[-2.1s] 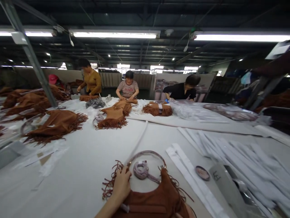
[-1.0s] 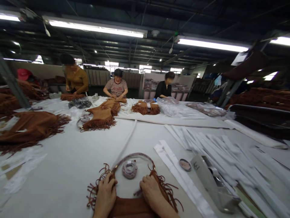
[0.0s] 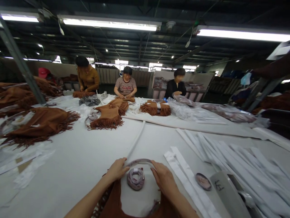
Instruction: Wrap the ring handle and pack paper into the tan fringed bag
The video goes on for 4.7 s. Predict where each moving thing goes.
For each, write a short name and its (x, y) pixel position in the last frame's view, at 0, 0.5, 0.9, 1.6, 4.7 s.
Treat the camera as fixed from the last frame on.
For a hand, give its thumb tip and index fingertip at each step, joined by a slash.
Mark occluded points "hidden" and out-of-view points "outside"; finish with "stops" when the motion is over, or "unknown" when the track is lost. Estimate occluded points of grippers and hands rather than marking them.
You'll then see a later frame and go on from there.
tan fringed bag with ring handle: (129, 213) (116, 198) (117, 200) (118, 193) (117, 176)
coiled wrapped shoulder strap: (136, 178) (136, 178) (136, 179) (138, 167) (135, 163)
left hand: (127, 167)/(126, 163) (130, 165)/(130, 163) (130, 164)/(130, 166) (140, 158)/(139, 157) (109, 149)/(107, 153)
right hand: (153, 170)/(150, 162) (147, 165)/(150, 165) (141, 187)/(139, 175) (140, 171)/(139, 169) (139, 160)/(136, 158)

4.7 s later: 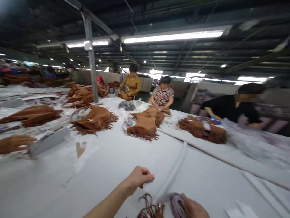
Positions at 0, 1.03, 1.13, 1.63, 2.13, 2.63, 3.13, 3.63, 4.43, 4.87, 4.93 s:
tan fringed bag with ring handle: (152, 212) outside outside outside outside outside outside outside outside outside outside
coiled wrapped shoulder strap: (179, 206) outside outside (185, 215) outside outside outside outside (186, 215) (188, 217) (189, 217)
brown cardboard strip: (142, 184) outside outside outside outside outside (191, 212) (190, 202) (188, 195) stops
left hand: (154, 175)/(149, 178) (188, 206)/(186, 199) (184, 209)/(184, 204) (182, 200)/(182, 200) (187, 208)/(186, 206) (185, 208)/(185, 207) (182, 194)/(180, 194) (185, 200)/(185, 198) (186, 196)/(187, 194) (185, 200)/(187, 200) (185, 200)/(187, 200)
right hand: (185, 206)/(180, 199) outside outside outside outside outside outside/(190, 217) outside (192, 203)/(191, 205) (194, 200)/(191, 206) (194, 199)/(192, 207)

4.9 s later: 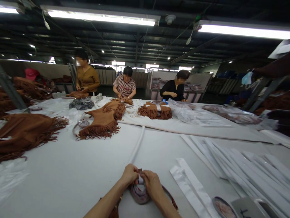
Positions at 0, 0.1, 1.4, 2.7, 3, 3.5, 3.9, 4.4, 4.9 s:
tan fringed bag with ring handle: (115, 212) (114, 211) (114, 217) (114, 214) (112, 213) (113, 214) outside outside outside
left hand: (139, 176)/(139, 176) (138, 177)/(139, 176) (138, 166)/(139, 170) (139, 169)/(139, 175) (138, 180)/(140, 175) (135, 180)/(138, 178) (135, 180)/(138, 180) (136, 180)/(138, 177) (136, 180)/(137, 180)
right hand: (144, 173)/(142, 179) (143, 172)/(142, 179) (143, 179)/(137, 172) (143, 180)/(141, 173) (142, 180)/(138, 176) (142, 176)/(138, 176) (141, 176)/(138, 177) (141, 178)/(137, 177) (143, 180)/(138, 179)

